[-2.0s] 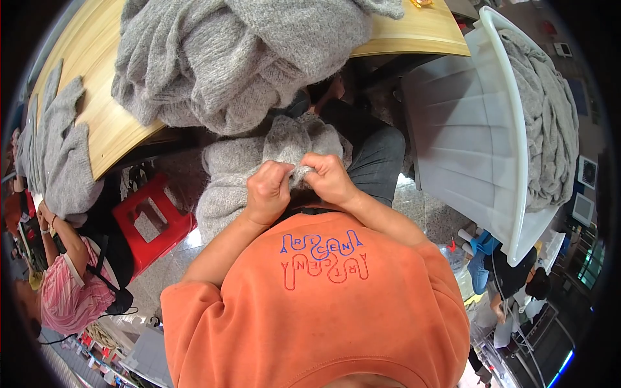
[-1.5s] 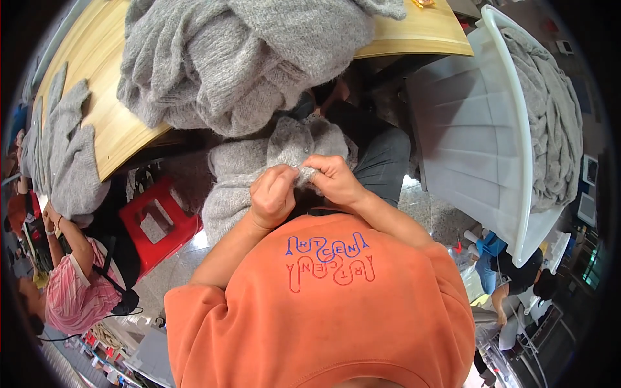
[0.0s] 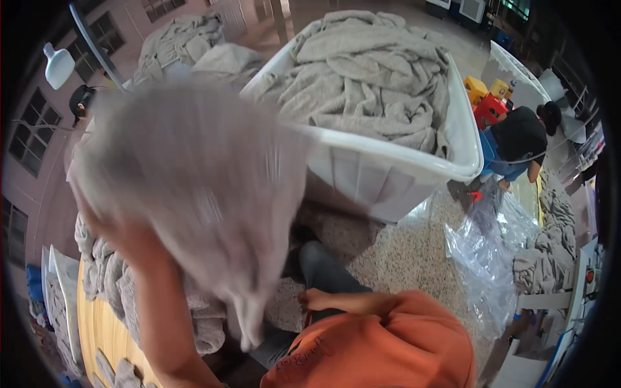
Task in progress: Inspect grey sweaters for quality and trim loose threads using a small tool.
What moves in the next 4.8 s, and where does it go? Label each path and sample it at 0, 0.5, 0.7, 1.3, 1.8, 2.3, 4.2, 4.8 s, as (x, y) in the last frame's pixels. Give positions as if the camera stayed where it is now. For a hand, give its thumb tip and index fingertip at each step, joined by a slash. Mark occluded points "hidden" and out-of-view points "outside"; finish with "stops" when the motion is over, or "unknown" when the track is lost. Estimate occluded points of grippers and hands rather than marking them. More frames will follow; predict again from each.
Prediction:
grey knit sweater: (206, 179) (323, 84) stops
grey knit sweater: (183, 302) (183, 302) (169, 276) (116, 279) hidden (273, 351) (278, 328) (257, 345)
left hand: (142, 180)/(111, 159) (203, 266)/(180, 244) (164, 297)/(134, 291) (34, 281)/(36, 276) (108, 351)/(98, 338) (299, 311)/(294, 310) (240, 329)/(242, 327) (276, 335)/(276, 336)
right hand: (302, 307)/(302, 305) (305, 304)/(303, 302) (305, 301)/(304, 299) (307, 301)/(307, 299) (304, 301)/(304, 299) (304, 289)/(291, 291) (307, 256)/(302, 250) (276, 325)/(272, 325)

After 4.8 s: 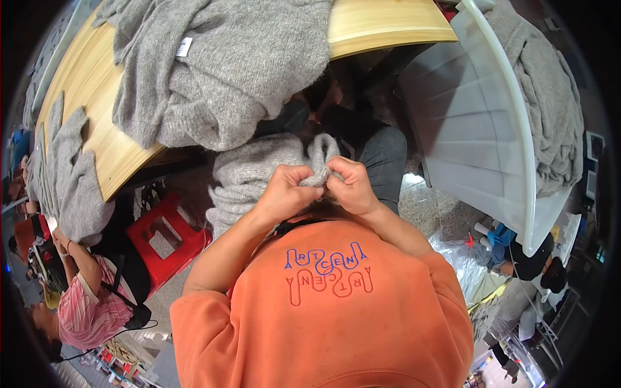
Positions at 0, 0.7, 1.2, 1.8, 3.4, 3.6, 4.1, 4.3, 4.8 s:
grey knit sweater: (264, 175) (278, 180) (261, 174) (256, 173) (257, 173) (257, 173) (280, 184) (279, 187) (253, 177)
left hand: (319, 191)/(318, 191) (300, 164)/(304, 155) (318, 173)/(316, 178) (310, 174)/(314, 169) (308, 182)/(317, 172) (306, 183)/(318, 174) (287, 172)/(283, 169) (285, 175)/(283, 174) (300, 185)/(298, 185)
right hand: (328, 179)/(324, 176) (343, 174)/(335, 165) (331, 187)/(328, 181) (329, 181)/(323, 175) (329, 187)/(326, 176) (332, 188)/(329, 175) (335, 165)/(335, 155) (329, 186)/(331, 170) (307, 182)/(307, 182)

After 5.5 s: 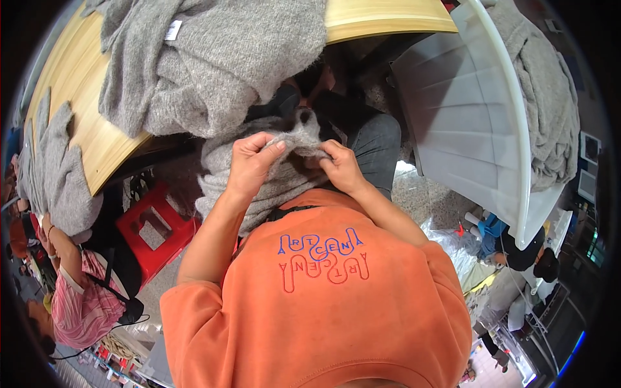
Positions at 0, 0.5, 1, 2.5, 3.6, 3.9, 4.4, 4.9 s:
grey knit sweater: (272, 170) (274, 171) (246, 162) (238, 163) (241, 162) (240, 161) stops
left hand: (283, 145)/(285, 148) (287, 145)/(287, 145) (303, 159)/(305, 163) (292, 154)/(293, 155) (295, 167)/(297, 167) (294, 159)/(294, 161) (290, 160)/(294, 162) (293, 161)/(296, 157)
right hand: (320, 159)/(316, 148) (351, 151)/(349, 135) (317, 175)/(314, 170) (310, 159)/(312, 158) (309, 167)/(301, 157) (319, 159)/(308, 149) (310, 169)/(303, 163) (308, 164)/(302, 160)

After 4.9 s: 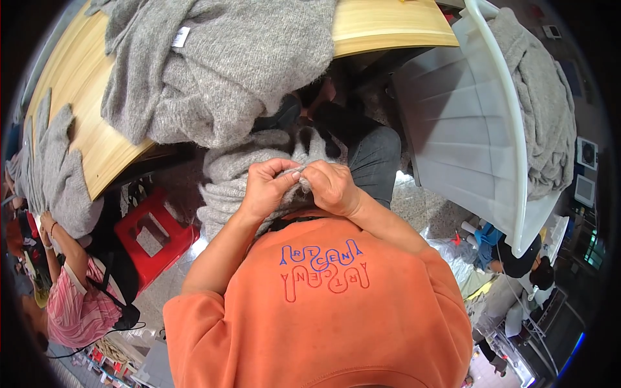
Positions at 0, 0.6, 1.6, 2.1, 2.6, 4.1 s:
grey knit sweater: (243, 170) (243, 171) (242, 171) (242, 171) (244, 172) (261, 168)
left hand: (298, 174)/(301, 170) (295, 174)/(296, 168) (292, 177)/(293, 174) (291, 177)/(290, 175) (293, 175)/(291, 175) (285, 186)/(283, 192)
right hand: (312, 177)/(307, 173) (313, 180)/(307, 174) (313, 180)/(302, 174) (309, 183)/(303, 175) (308, 179)/(310, 178) (322, 178)/(321, 178)

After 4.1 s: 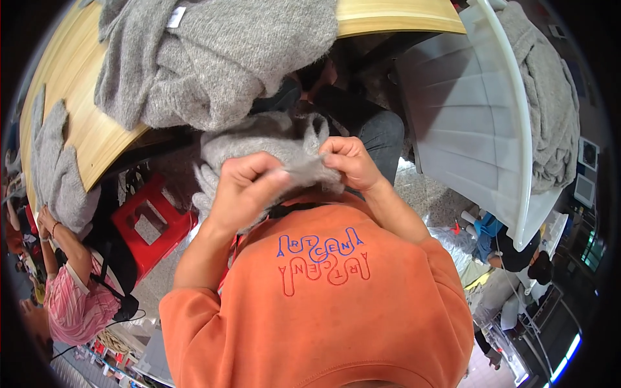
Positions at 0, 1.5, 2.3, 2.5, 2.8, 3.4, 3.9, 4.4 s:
grey knit sweater: (260, 150) (279, 160) (244, 155) stops
left hand: (285, 169)/(283, 176) (273, 134)/(279, 130) (304, 147)/(303, 147) (305, 153)/(307, 155) (304, 154)/(307, 152) (298, 161)/(302, 155) stops
right hand: (323, 161)/(323, 162) (341, 143)/(335, 134) (328, 166)/(320, 158) (327, 164)/(320, 157) (325, 161)/(315, 155) (321, 161)/(312, 152) (326, 164)/(315, 153) (323, 162)/(320, 159)

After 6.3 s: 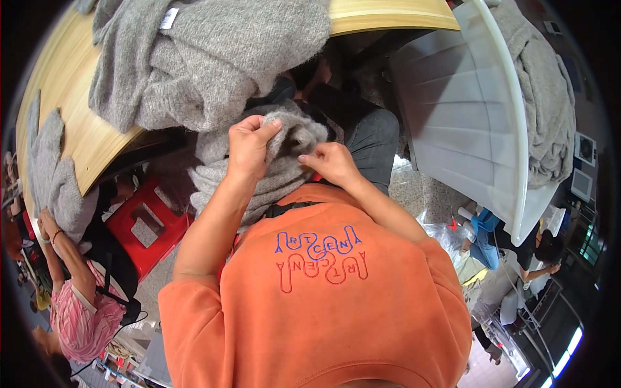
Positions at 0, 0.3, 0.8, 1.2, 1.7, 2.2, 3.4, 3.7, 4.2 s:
grey knit sweater: (272, 167) (273, 170) (283, 158) (277, 162) (273, 163) (282, 158) (228, 166) (221, 165) (227, 162)
left hand: (279, 121)/(279, 125) (291, 128)/(289, 132) (266, 115)/(268, 114) (256, 112)/(259, 112) (260, 119)/(264, 117) (283, 131)/(283, 132) (311, 148)/(306, 154) (304, 152)/(304, 149) (303, 158)/(303, 153)
right hand: (306, 155)/(317, 158) (292, 143)/(298, 136) (348, 134)/(345, 126) (347, 145)/(345, 142) (319, 142)/(320, 139) (351, 123)/(347, 112) (323, 160)/(310, 154) (314, 151)/(304, 147) (316, 157)/(307, 154)

